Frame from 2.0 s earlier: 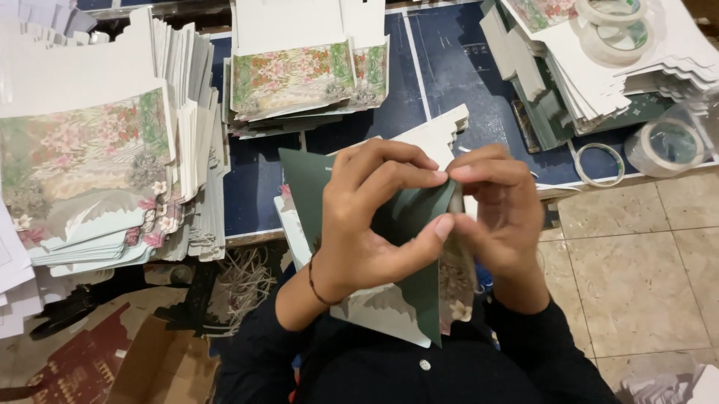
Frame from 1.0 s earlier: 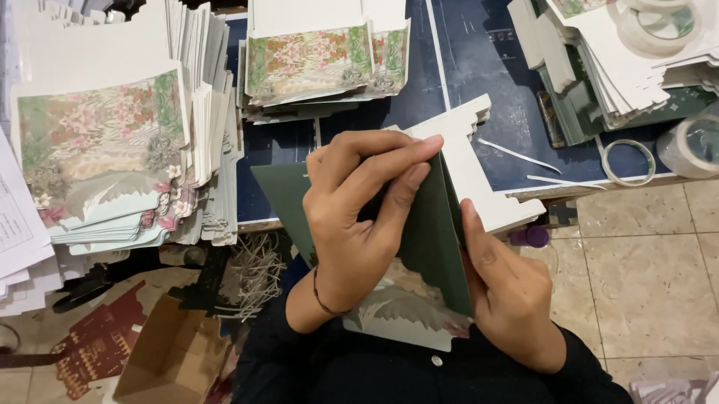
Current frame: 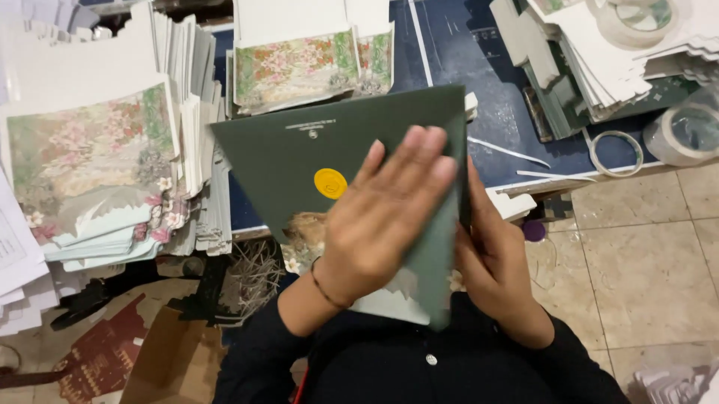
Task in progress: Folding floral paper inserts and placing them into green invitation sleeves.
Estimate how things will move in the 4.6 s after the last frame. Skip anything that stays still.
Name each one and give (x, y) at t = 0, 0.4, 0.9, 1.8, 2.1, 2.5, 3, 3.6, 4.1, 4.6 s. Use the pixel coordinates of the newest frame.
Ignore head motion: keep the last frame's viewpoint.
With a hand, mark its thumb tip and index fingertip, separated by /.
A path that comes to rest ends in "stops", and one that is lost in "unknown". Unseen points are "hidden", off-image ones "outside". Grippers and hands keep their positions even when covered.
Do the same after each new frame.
green invitation sleeve with floral lining: (354, 196) (355, 194) (311, 196) (84, 176) stops
green invitation sleeve with floral lining: (294, 50) (294, 50) (294, 50) (298, 95) (359, 141) (448, 146) (461, 162) (468, 179) (448, 238) (473, 225)
left hand: (421, 205)/(440, 161) (425, 191)/(446, 155) (239, 192)/(209, 157) (181, 143)/(251, 142) (289, 120)/(283, 94) (317, 86)/(325, 127) (351, 145)/(379, 114) (441, 167)/(440, 150) (434, 190)/(440, 173) (437, 230)/(436, 192)
right hand: (454, 229)/(470, 164) (437, 240)/(455, 164) (399, 134)/(370, 101) (363, 143)/(348, 140) (455, 197)/(450, 140) (579, 108)/(608, 72) (626, 141)/(659, 94) (509, 157)/(489, 132) (487, 175)/(479, 161) (543, 149)/(537, 141)

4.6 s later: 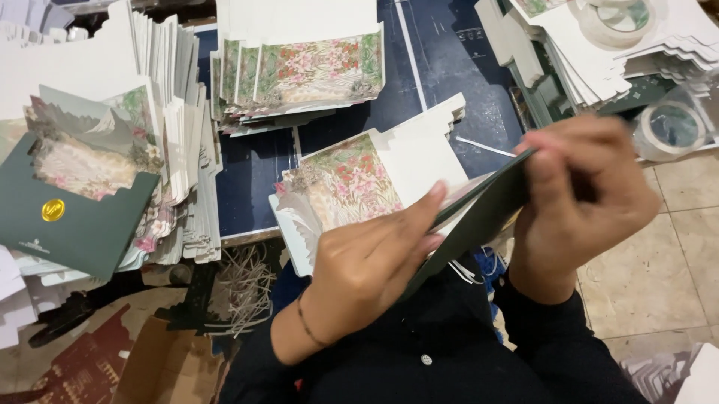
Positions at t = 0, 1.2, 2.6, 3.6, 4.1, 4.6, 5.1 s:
green invitation sleeve with floral lining: (477, 224) (477, 205) (357, 206) (348, 225) (358, 238) (356, 242) (354, 193)
left hand: (438, 230)/(437, 192) (404, 260)/(419, 205) (471, 202)/(440, 147) (399, 175)/(366, 144) (361, 178)/(376, 152) (379, 161)/(376, 150) (410, 195)/(431, 154)
right hand: (541, 147)/(533, 139) (425, 235)/(423, 226) (487, 146)/(488, 137) (424, 237)/(433, 181) (433, 243)/(441, 209) (452, 243)/(435, 213) (455, 220)/(465, 149)

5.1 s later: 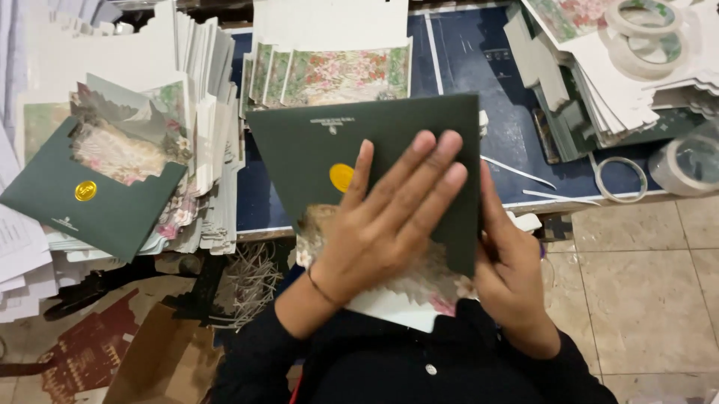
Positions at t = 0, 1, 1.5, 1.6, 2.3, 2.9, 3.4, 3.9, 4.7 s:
green invitation sleeve with floral lining: (376, 202) (373, 219) (58, 131) (62, 133) (77, 165) stops
green invitation sleeve with floral lining: (348, 54) (348, 54) (348, 54) (345, 57) (355, 130) (447, 149) (458, 189) (402, 266) (451, 248)
left hand: (433, 210)/(460, 172) (365, 177)/(381, 137) outside/(1, 165) outside (295, 98)/(320, 103) (352, 99)/(336, 145) (354, 158)/(384, 136) (405, 175)/(402, 149) (443, 196)/(444, 181)
right hand: (473, 238)/(490, 170) (437, 223)/(425, 155) (387, 120)/(375, 97) (393, 115)/(377, 103) (452, 246)/(428, 218) (601, 131)/(608, 112) (650, 146)/(666, 113) (508, 212)/(482, 130) (484, 180)/(478, 170)

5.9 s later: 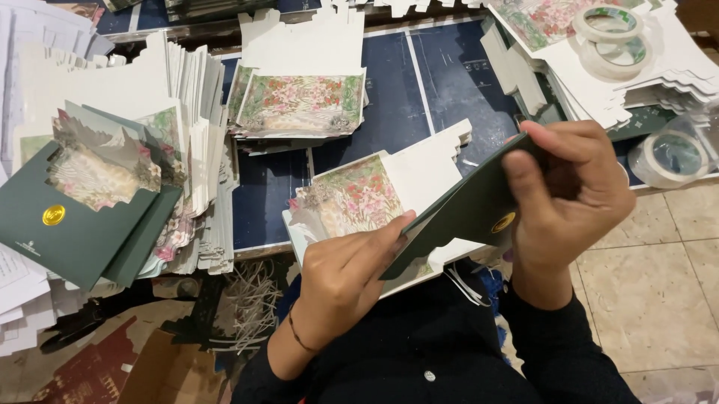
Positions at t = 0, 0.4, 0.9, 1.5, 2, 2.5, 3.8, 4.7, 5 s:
green invitation sleeve with floral lining: (477, 213) (470, 193) (456, 195) (380, 222) (383, 238) (372, 258) (364, 263) (337, 206) (329, 211)
left hand: (396, 238)/(405, 216) (392, 230)/(402, 199) (382, 235)/(381, 194) (392, 183)/(394, 142) (467, 237)/(450, 192) (433, 233)/(419, 207) (374, 177)/(376, 163) (381, 212)/(397, 184) (370, 212)/(388, 184)
right hand: (506, 152)/(531, 131) (419, 233)/(429, 194) (457, 196)/(439, 193) (470, 163)/(464, 151) (473, 195)/(471, 190) (448, 228)/(449, 191) (451, 266)/(434, 216) (415, 235)/(419, 175) (406, 234)/(407, 177)

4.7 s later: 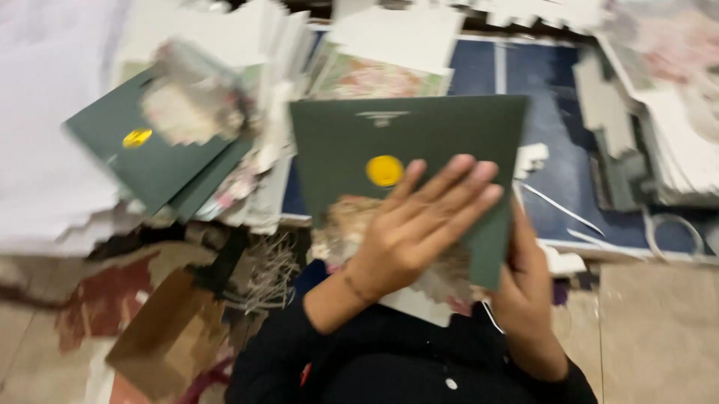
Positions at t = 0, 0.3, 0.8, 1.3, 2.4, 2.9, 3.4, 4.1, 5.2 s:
green invitation sleeve with floral lining: (404, 196) (394, 200) (398, 224) (113, 100) (117, 141) stops
green invitation sleeve with floral lining: (388, 62) (388, 62) (388, 62) (381, 66) (524, 188) (518, 214) (534, 245) (539, 236) (526, 287)
left hand: (463, 214)/(492, 191) (452, 211)/(479, 188) (361, 176)/(333, 117) (64, 142)/outside (443, 125)/(436, 125) (467, 175)/(456, 173) (446, 181)/(473, 166) (505, 206)/(517, 180) (528, 242)/(532, 239)
right hand: (484, 246)/(502, 188) (475, 242)/(491, 186) (453, 208)/(434, 155) (423, 140)/(399, 122) (673, 207)/(704, 162) (637, 159)/(646, 134) outside (539, 315)/(587, 210) (563, 241)/(560, 230)

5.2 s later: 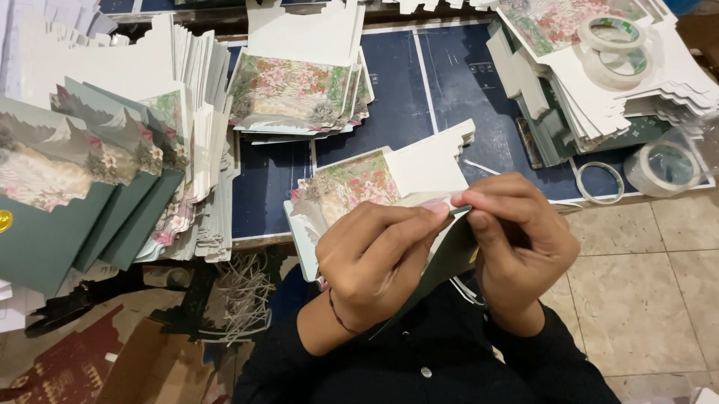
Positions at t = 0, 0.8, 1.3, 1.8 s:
green invitation sleeve with floral lining: (444, 258) (459, 263) (455, 253) (491, 229)
left hand: (437, 215)/(439, 212) (438, 251)/(448, 218) (430, 237)/(442, 213) (428, 253)/(433, 221)
right hand: (473, 208)/(470, 198) (506, 202)/(511, 192) (482, 191)/(492, 189) (530, 162)/(545, 154)

